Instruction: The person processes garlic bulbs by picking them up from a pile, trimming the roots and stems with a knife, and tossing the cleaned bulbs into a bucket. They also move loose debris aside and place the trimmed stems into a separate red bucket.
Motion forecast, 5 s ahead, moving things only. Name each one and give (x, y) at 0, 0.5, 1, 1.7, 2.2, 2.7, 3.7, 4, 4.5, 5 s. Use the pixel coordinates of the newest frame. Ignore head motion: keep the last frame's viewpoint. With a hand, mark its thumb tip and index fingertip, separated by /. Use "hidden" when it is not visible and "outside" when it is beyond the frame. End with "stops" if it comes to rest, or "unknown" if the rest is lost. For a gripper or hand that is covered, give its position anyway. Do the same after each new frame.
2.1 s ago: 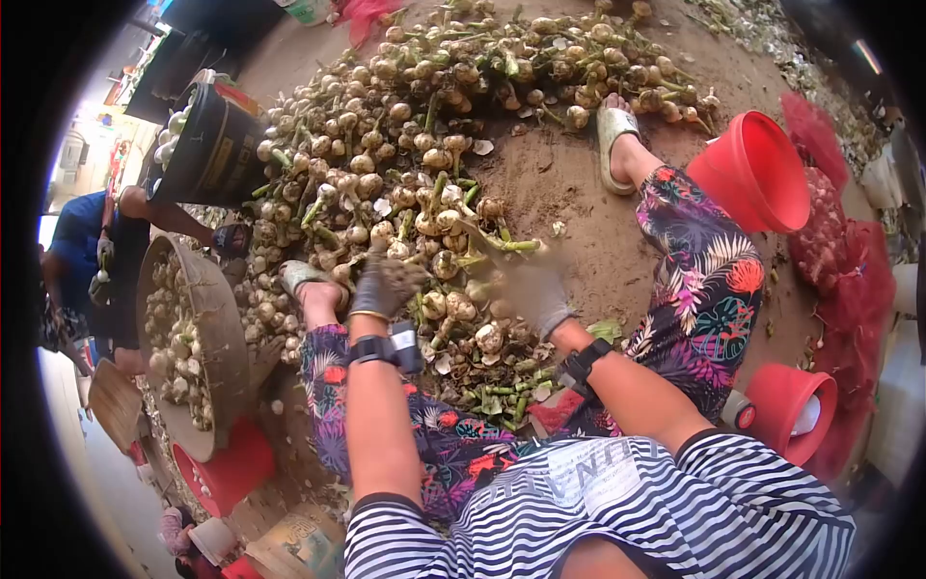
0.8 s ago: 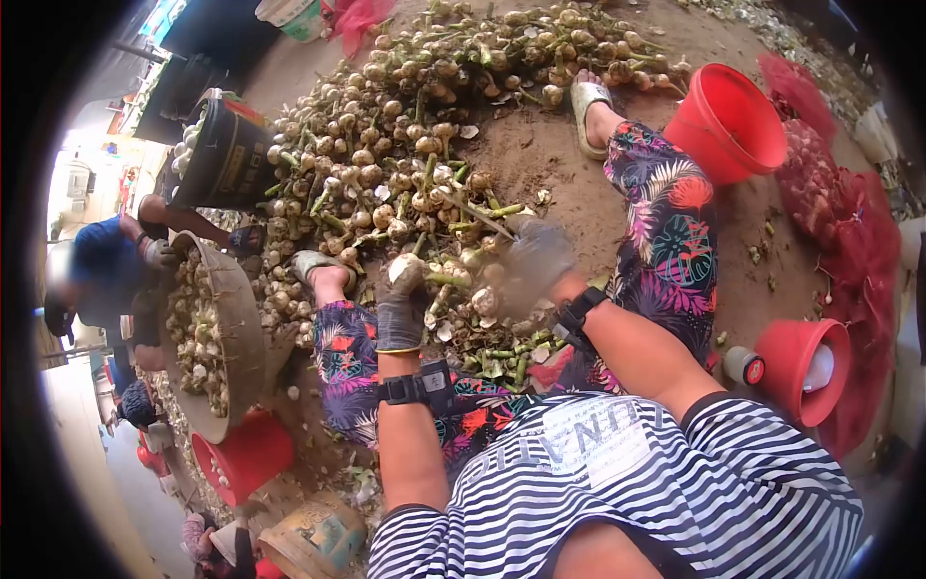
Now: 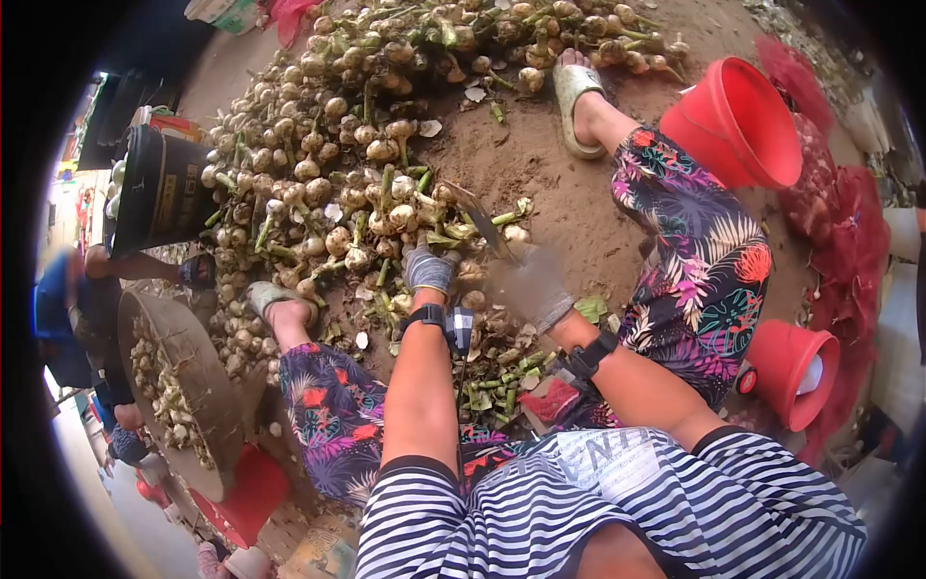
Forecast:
broad-bladed knife: (482, 221) (422, 317) (452, 315) (435, 402) (508, 221) (494, 254) (435, 389) (440, 374) (443, 330) (490, 220)
garlic bulb with stem: hidden (417, 317) (441, 333) (427, 347) (142, 426) hidden hidden hidden hidden hidden
garlic bulb with stem: hidden hidden hidden hidden hidden (415, 282) (413, 346) (420, 351) (377, 375) hidden
left hand: (453, 253)/(420, 235) (441, 327)/(437, 307) (421, 364)/(425, 343) (443, 376)/(440, 361) (189, 344)/(202, 280) (436, 285)/(437, 275) (427, 381)/(422, 364) (442, 377)/(434, 359) (393, 376)/(389, 352) (355, 265)/(363, 259)
right hand: (491, 265)/(495, 260) (473, 321)/(482, 310) (488, 341)/(486, 326) (488, 394)/(487, 373) (520, 274)/(519, 263) (512, 277)/(512, 261) (489, 383)/(484, 363) (489, 368)/(489, 349) (479, 351)/(481, 332) (505, 270)/(504, 260)

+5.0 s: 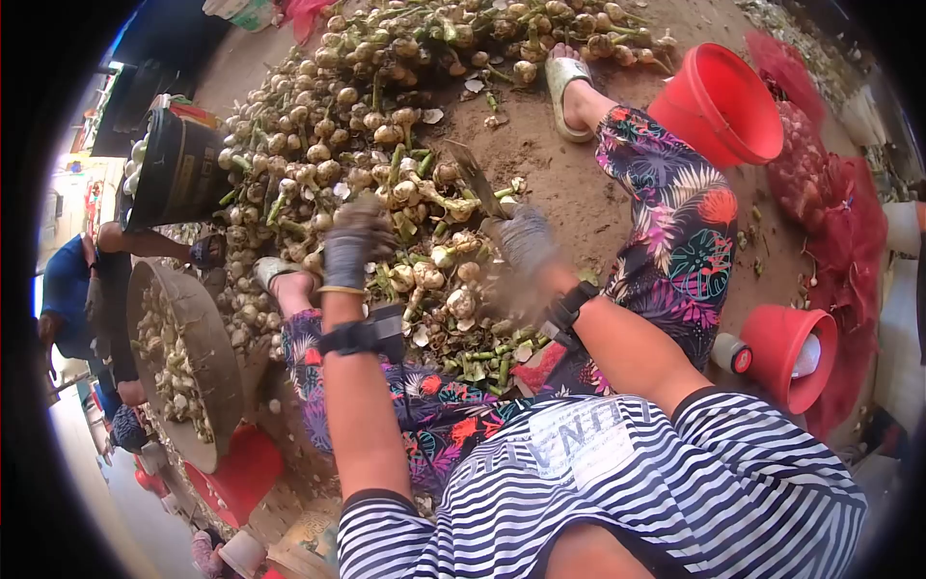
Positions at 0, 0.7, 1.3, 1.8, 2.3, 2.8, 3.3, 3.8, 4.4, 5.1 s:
broad-bladed knife: (477, 182) (419, 297) (441, 275) (420, 271) (474, 185) (421, 272) hidden hidden (456, 230) (405, 331)
garlic bulb with stem: hidden (410, 276) (434, 308) (390, 299) hidden hidden hidden hidden hidden hidden
garlic bulb with stem: hidden hidden hidden hidden (440, 230) (418, 253) (440, 296) (269, 344) hidden hidden
garlic bulb with stem: hidden hidden hidden hidden hidden hidden hidden hidden (428, 274) (401, 297)
left hand: (358, 219)/(365, 217) (425, 308)/(431, 295) (452, 326)/(448, 300) (395, 299)/(398, 278) (447, 237)/(435, 228) (420, 284)/(426, 267) (444, 304)/(441, 279) (252, 372)/(262, 316) (426, 281)/(409, 263) (419, 328)/(410, 304)
right hand: (489, 225)/(491, 219) (469, 297)/(471, 280) (489, 289)/(493, 275) (452, 280)/(458, 267) (487, 224)/(486, 222) (463, 276)/(467, 262) (503, 256)/(505, 249) (475, 295)/(478, 282) (468, 256)/(474, 247) (456, 324)/(459, 305)

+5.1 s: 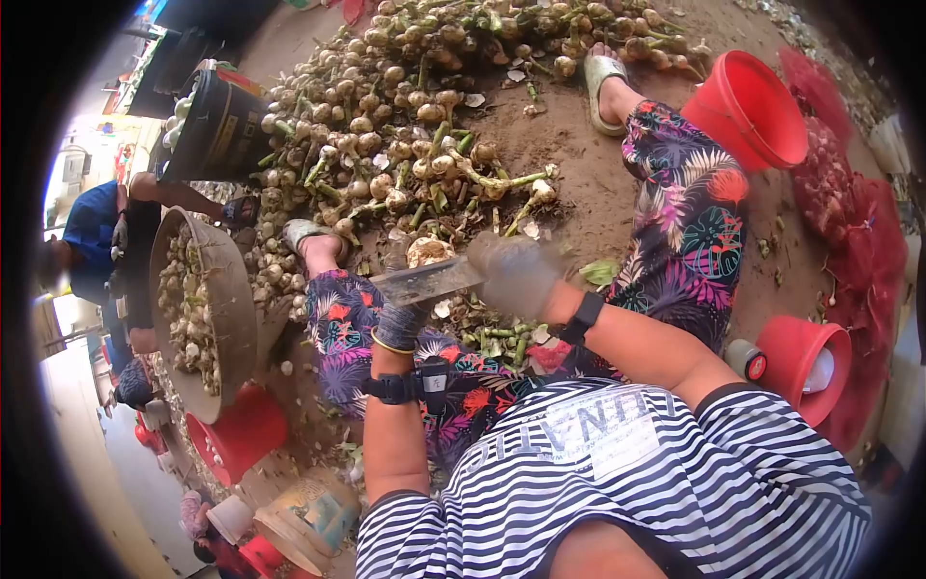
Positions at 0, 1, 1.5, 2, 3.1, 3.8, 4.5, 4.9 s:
broad-bladed knife: (431, 281) (455, 225) (465, 203) (414, 266) hidden (499, 158) (481, 221) (496, 194)
garlic bulb with stem: (430, 255) (394, 280) hidden hidden hidden hidden hidden hidden
garlic bulb with stem: hidden hidden hidden (414, 251) (341, 278) hidden hidden hidden
garlic bulb with stem: hidden hidden hidden hidden hidden (452, 221) (455, 255) (425, 242)
left hand: (444, 287)/(438, 261) (377, 288)/(382, 259) (433, 241)/(434, 229) (421, 281)/(420, 264) (335, 294)/(337, 247) (456, 222)/(458, 218) (471, 275)/(469, 254) (432, 240)/(429, 233)
right hand: (481, 279)/(485, 262) (486, 261)/(492, 252) (487, 232)/(494, 230) (456, 266)/(466, 253) (500, 258)/(510, 254) (506, 200)/(508, 198) (516, 248)/(522, 239) (511, 226)/(515, 218)

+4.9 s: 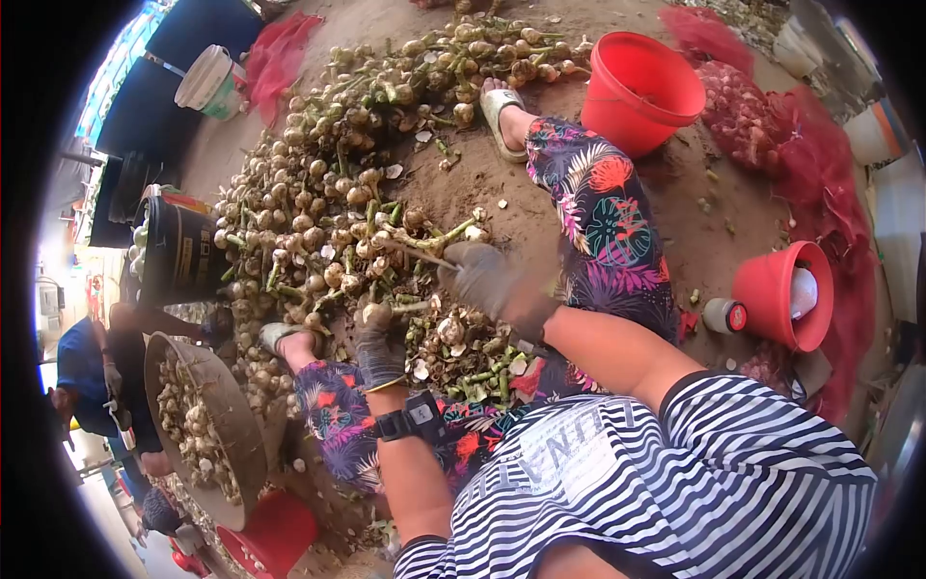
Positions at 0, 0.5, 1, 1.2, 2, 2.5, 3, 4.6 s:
broad-bladed knife: (420, 253) (432, 246) (437, 246) (406, 298) (427, 245) (415, 254) (422, 221) (429, 204)
garlic bulb with stem: hidden hidden (426, 310) (392, 289) (386, 311) hidden hidden hidden
garlic bulb with stem: (476, 236) (476, 236) (476, 236) (476, 236) (476, 236) (476, 236) (456, 245) (449, 250)
left hand: (381, 310)/(378, 305) (326, 328)/(319, 325) (435, 314)/(436, 300) (405, 321)/(402, 299) (401, 312)/(389, 300) (252, 313)/(269, 268) (457, 249)/(458, 247) (427, 254)/(438, 254)
right hand: (440, 277)/(444, 269) (457, 270)/(462, 265) (460, 264)/(463, 259) (447, 300)/(449, 285) (451, 267)/(456, 259) (440, 272)/(445, 268) (450, 237)/(459, 237) (446, 230)/(448, 229)

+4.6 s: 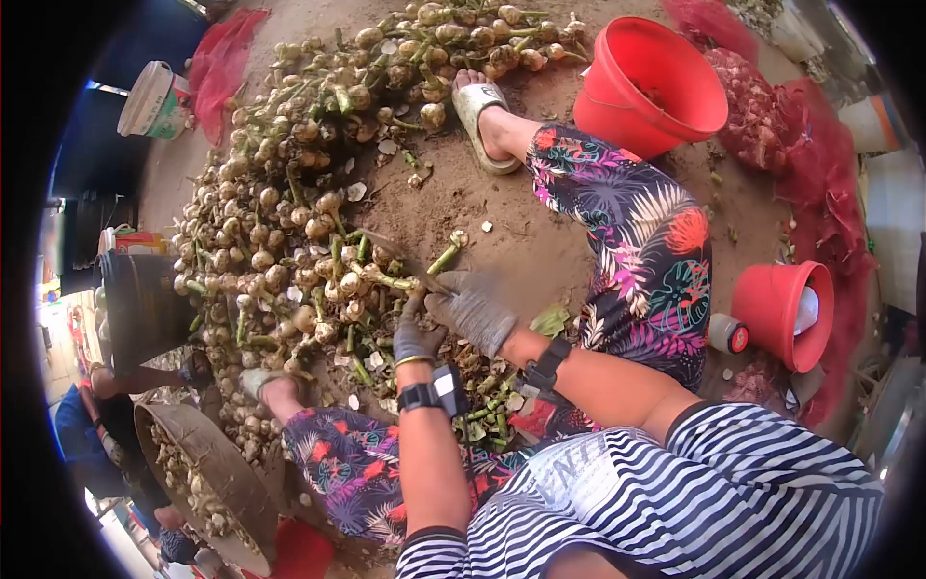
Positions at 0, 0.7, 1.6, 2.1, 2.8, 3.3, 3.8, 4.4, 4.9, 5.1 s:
broad-bladed knife: (405, 265) (394, 412) (375, 397) (377, 306) (374, 344) (383, 465) (405, 379) (378, 385) (380, 318) (383, 315)
garlic bulb with stem: (431, 289) (386, 385) (376, 453) hidden hidden hidden hidden hidden hidden hidden
large garlic bulb with stem: hidden (382, 267) (382, 267) (380, 246) (345, 389) (365, 432) (395, 429) (334, 476) hidden hidden
left hand: (406, 298)/(419, 293) (411, 398)/(401, 384) (365, 445)/(358, 430) (391, 250)/(355, 244) (366, 400)/(340, 375) (396, 447)/(380, 434) (417, 431)/(401, 408) (324, 488)/(313, 460) (345, 331)/(352, 342) (339, 320)/(351, 329)
right hand: (431, 299)/(433, 293) (439, 398)/(433, 378) (420, 394)/(419, 381) (411, 328)/(411, 324) (411, 360)/(417, 352) (417, 446)/(405, 427) (447, 373)/(455, 362) (411, 399)/(417, 385) (417, 344)/(420, 335) (414, 342)/(417, 332)

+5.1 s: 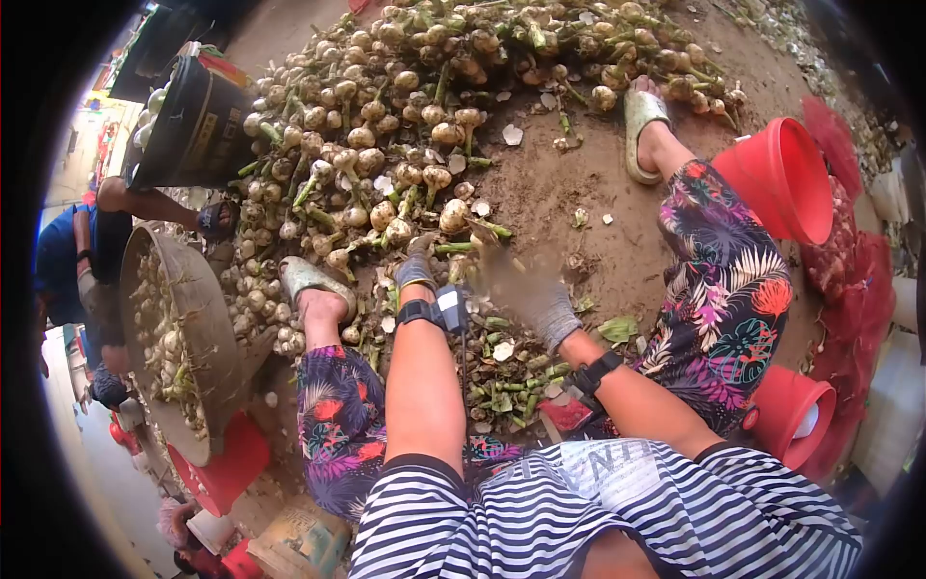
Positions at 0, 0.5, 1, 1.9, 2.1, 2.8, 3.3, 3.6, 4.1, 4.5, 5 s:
broad-bladed knife: (485, 249) (431, 388) (547, 283) (570, 216) (569, 217) (502, 329) (505, 307) (519, 247) (502, 271) (492, 354) (540, 249)
garlic bulb with stem: (421, 246) (418, 342) (469, 400) hidden hidden hidden hidden hidden hidden hidden hidden
garlic bulb with stem: hidden (532, 250) (532, 250) (532, 250) (518, 235) (489, 319) (475, 361) hidden hidden hidden hidden
garlic bulb with stem: hidden hidden hidden hidden hidden hidden hidden (478, 272) (468, 273) (481, 339) (462, 357)
left hand: (427, 233)/(432, 248) (434, 376)/(425, 357) (492, 415)/(471, 374) (494, 247)/(475, 226) (532, 242)/(515, 225) (501, 341)/(499, 323) (463, 356)/(458, 316) (325, 249)/(327, 218) (457, 294)/(462, 267) (485, 346)/(483, 332) (472, 349)/(446, 318)
right hand: (506, 290)/(509, 282) (480, 377)/(488, 361) (554, 322)/(559, 312) (564, 261)/(567, 258) (567, 259)/(569, 259) (546, 344)/(552, 330) (543, 329)/(541, 310) (534, 307)/(532, 290) (537, 304)/(542, 296) (531, 360)/(530, 339) (551, 294)/(557, 283)

